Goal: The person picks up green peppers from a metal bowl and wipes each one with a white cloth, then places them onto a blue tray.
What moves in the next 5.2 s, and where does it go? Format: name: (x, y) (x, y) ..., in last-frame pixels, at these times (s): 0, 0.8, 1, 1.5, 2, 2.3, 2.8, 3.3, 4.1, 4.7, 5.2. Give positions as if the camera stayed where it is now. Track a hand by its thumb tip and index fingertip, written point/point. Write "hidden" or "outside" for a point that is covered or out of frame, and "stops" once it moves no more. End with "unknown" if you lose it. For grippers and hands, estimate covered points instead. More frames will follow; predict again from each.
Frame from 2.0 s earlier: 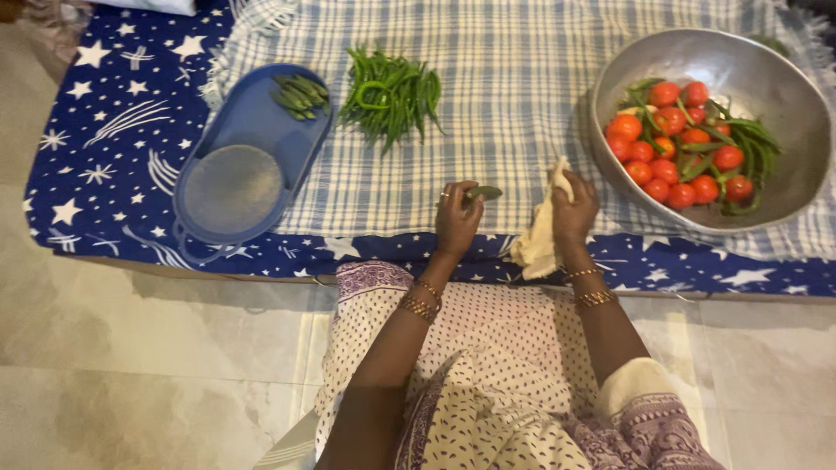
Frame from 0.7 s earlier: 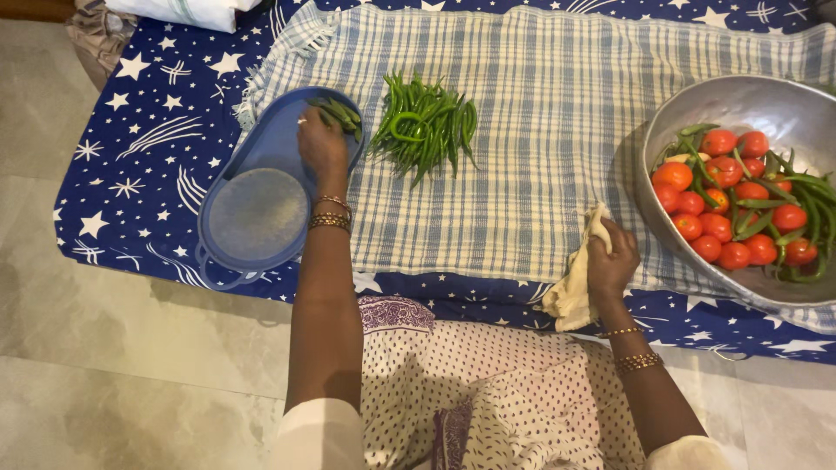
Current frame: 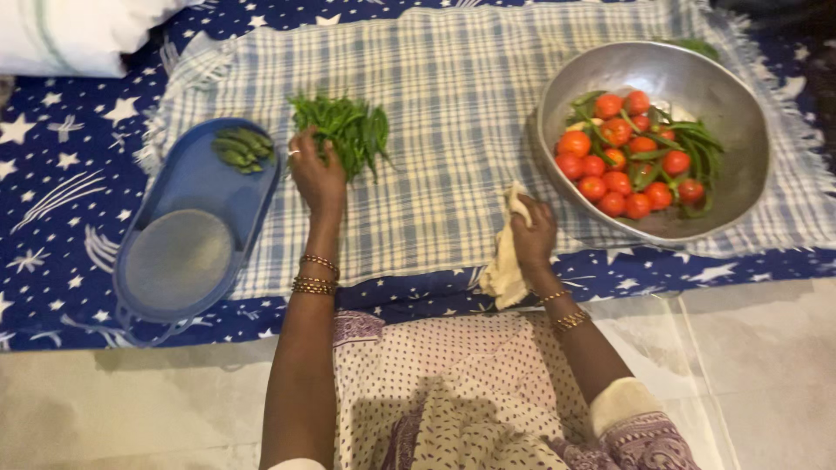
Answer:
white cloth: (507, 256) (506, 232) (506, 240) (505, 248) (504, 228) (504, 256) (501, 256) (504, 257) (497, 251) (463, 282) (494, 249)
green okra pod: hidden hidden hidden (657, 157) (679, 149) (481, 188) (431, 214) (442, 218) (448, 217) (458, 210) (461, 214)
left hand: (328, 145)/(313, 131) (650, 181)/(652, 173) (643, 176)/(651, 163) (644, 178)/(664, 158) (661, 174)/(650, 159) (480, 205)/(473, 196) (436, 234)/(423, 219) (433, 229)/(430, 220) (435, 233)/(429, 226) (437, 244)/(429, 223) (449, 229)/(446, 227)
right hand: (517, 216)/(519, 198) (519, 213)/(523, 193) (518, 214)/(522, 193) (517, 214)/(520, 195) (514, 213)/(519, 194) (516, 215)/(519, 197) (514, 213)/(514, 194) (514, 215)/(522, 206) (502, 213)/(503, 194) (451, 245)/(444, 228) (505, 215)/(500, 193)

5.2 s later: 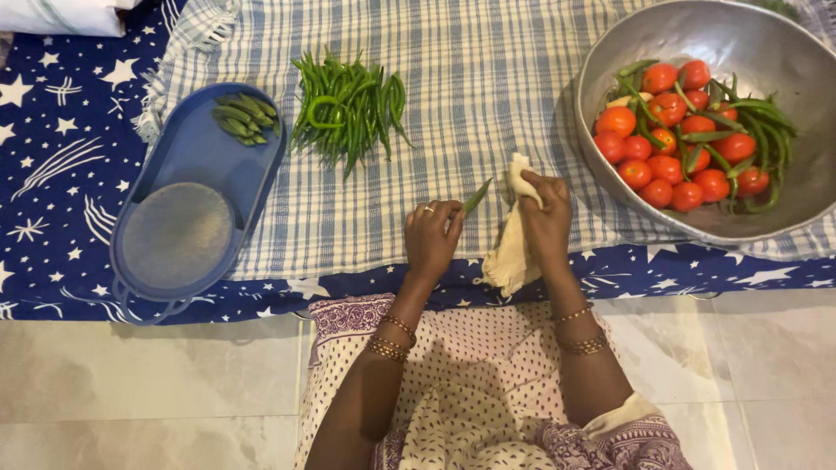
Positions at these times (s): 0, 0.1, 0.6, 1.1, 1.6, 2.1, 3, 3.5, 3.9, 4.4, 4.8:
white cloth: (511, 238) (505, 237) (485, 269) (515, 244) (482, 263) (509, 245) (501, 271) (480, 258) (500, 251) (493, 252) (496, 276)
right hand: (526, 200)/(522, 175) (517, 201)/(512, 175) (477, 230)/(467, 210) (531, 203)/(528, 178) (478, 219)/(471, 200) (518, 209)/(512, 182) (486, 228)/(473, 210) (474, 222)/(468, 206) (511, 216)/(500, 194) (490, 211)/(486, 193) (479, 234)/(467, 222)

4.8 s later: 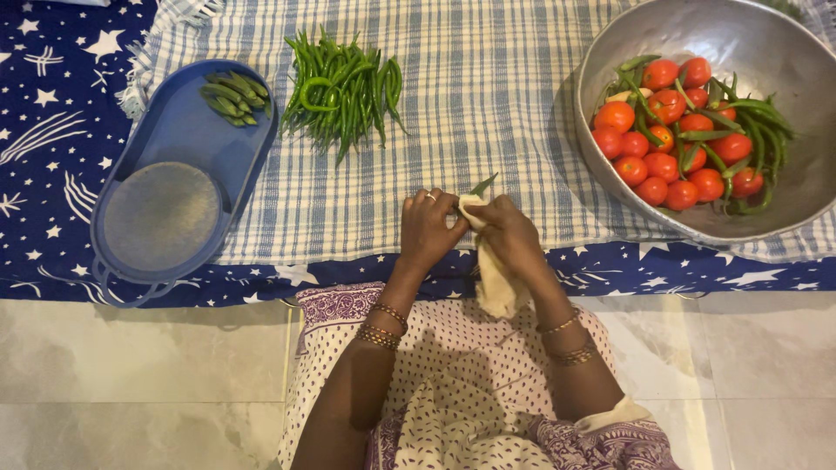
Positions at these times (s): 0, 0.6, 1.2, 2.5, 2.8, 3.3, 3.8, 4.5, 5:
white cloth: (494, 268) (509, 242) (491, 263) (479, 267) (500, 253) (485, 259) (508, 246) (520, 248) (482, 274)
green okra pod: (481, 187) (479, 198) (484, 190) (485, 188) (473, 203) (470, 202) (482, 199) (484, 200) (490, 197)
right hand: (478, 225)/(466, 212) (525, 205)/(515, 176) (496, 220)/(483, 197) (475, 223)/(469, 208) (505, 214)/(492, 197) (486, 219)/(479, 202) (522, 205)/(511, 184) (533, 213)/(521, 189) (481, 231)/(469, 213)

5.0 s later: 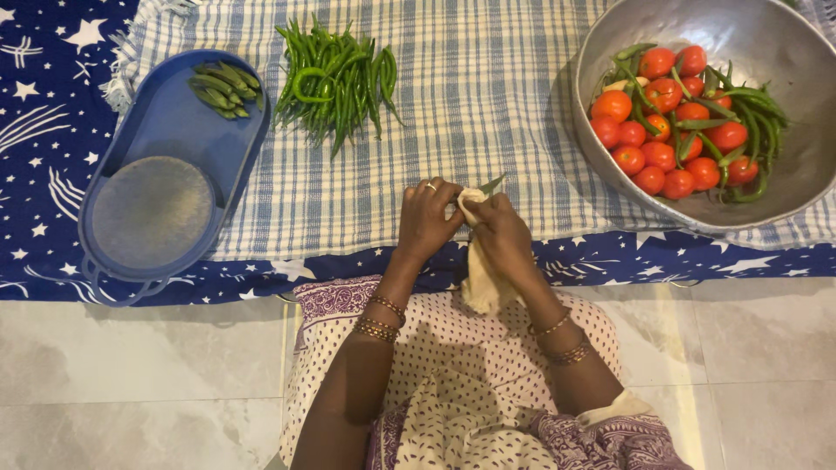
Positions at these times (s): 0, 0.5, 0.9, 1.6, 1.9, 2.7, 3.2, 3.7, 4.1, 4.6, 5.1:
white cloth: (481, 264) (501, 244) (491, 257) (493, 264) (504, 275) (554, 246) (551, 246) (546, 254) (553, 255) (550, 262) (532, 274)
green okra pod: (489, 187) (476, 194) (494, 180) (484, 193) (480, 200) (476, 205) stops
left hand: (465, 206)/(459, 193) (465, 204)/(460, 198) (468, 206)/(464, 193) (464, 197)/(464, 190) (460, 197)/(457, 196) (460, 228)/(442, 208) (455, 253)/(434, 248) (451, 251)/(434, 241) (453, 252)/(436, 245) (445, 248)/(442, 246) (462, 263)/(456, 243)
right hand: (479, 221)/(467, 203) (513, 204)/(501, 182) (491, 217)/(478, 197) (484, 225)/(480, 214) (494, 239)/(489, 227) (547, 207)/(541, 182) (540, 216)/(534, 197) (528, 223)/(531, 200) (533, 225)/(536, 201) (532, 227)/(533, 213) (525, 236)/(521, 222)

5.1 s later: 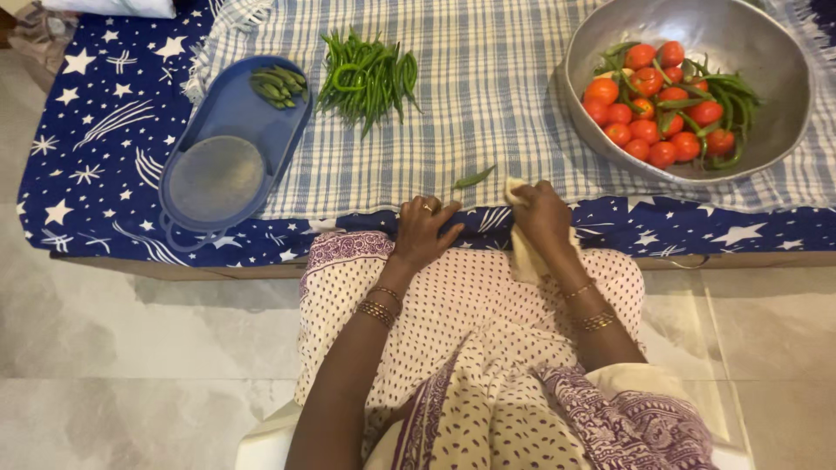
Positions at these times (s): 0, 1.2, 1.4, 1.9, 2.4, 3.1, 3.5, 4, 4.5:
white cloth: (524, 242) (525, 236) (520, 211) (517, 204) (492, 203) (510, 201) (492, 203) (526, 200) (510, 208)
green okra pod: (474, 178) (491, 165) (489, 167) (489, 168) (488, 167) (490, 165) (493, 166) (497, 167) (493, 175)
left hand: (458, 225)/(453, 207) (479, 174)/(472, 171) (479, 177)/(472, 174) stops
right hand: (517, 206)/(513, 195) (515, 201)/(510, 183) (512, 178)/(508, 158) (523, 169)/(516, 155) (483, 183)/(480, 169) (517, 171)/(512, 151) (490, 178)/(486, 164) (533, 169)/(532, 149) (514, 178)/(511, 167)

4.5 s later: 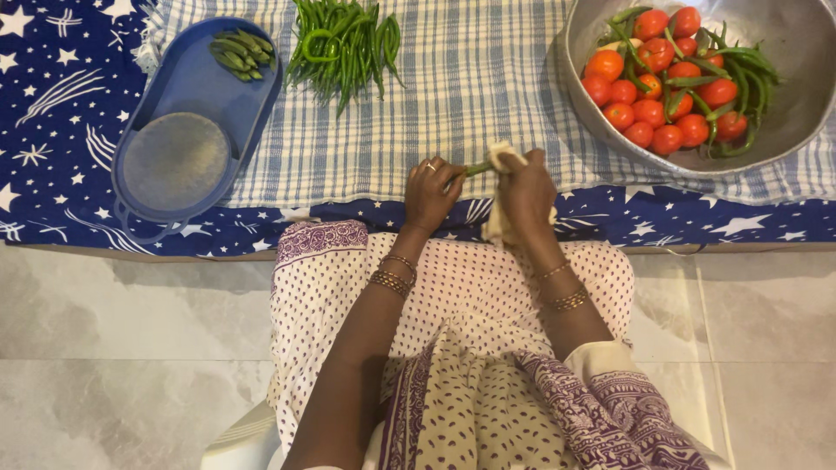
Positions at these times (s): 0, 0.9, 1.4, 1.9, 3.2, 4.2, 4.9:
white cloth: (498, 204) (495, 201) (481, 189) (504, 201) (486, 203) (502, 204) (495, 208)
right hand: (502, 171)/(500, 159) (502, 174)/(501, 155) (487, 178)/(487, 154) (514, 174)/(512, 152) (486, 183)/(483, 163) (510, 176)/(513, 157) (497, 182)/(496, 164)

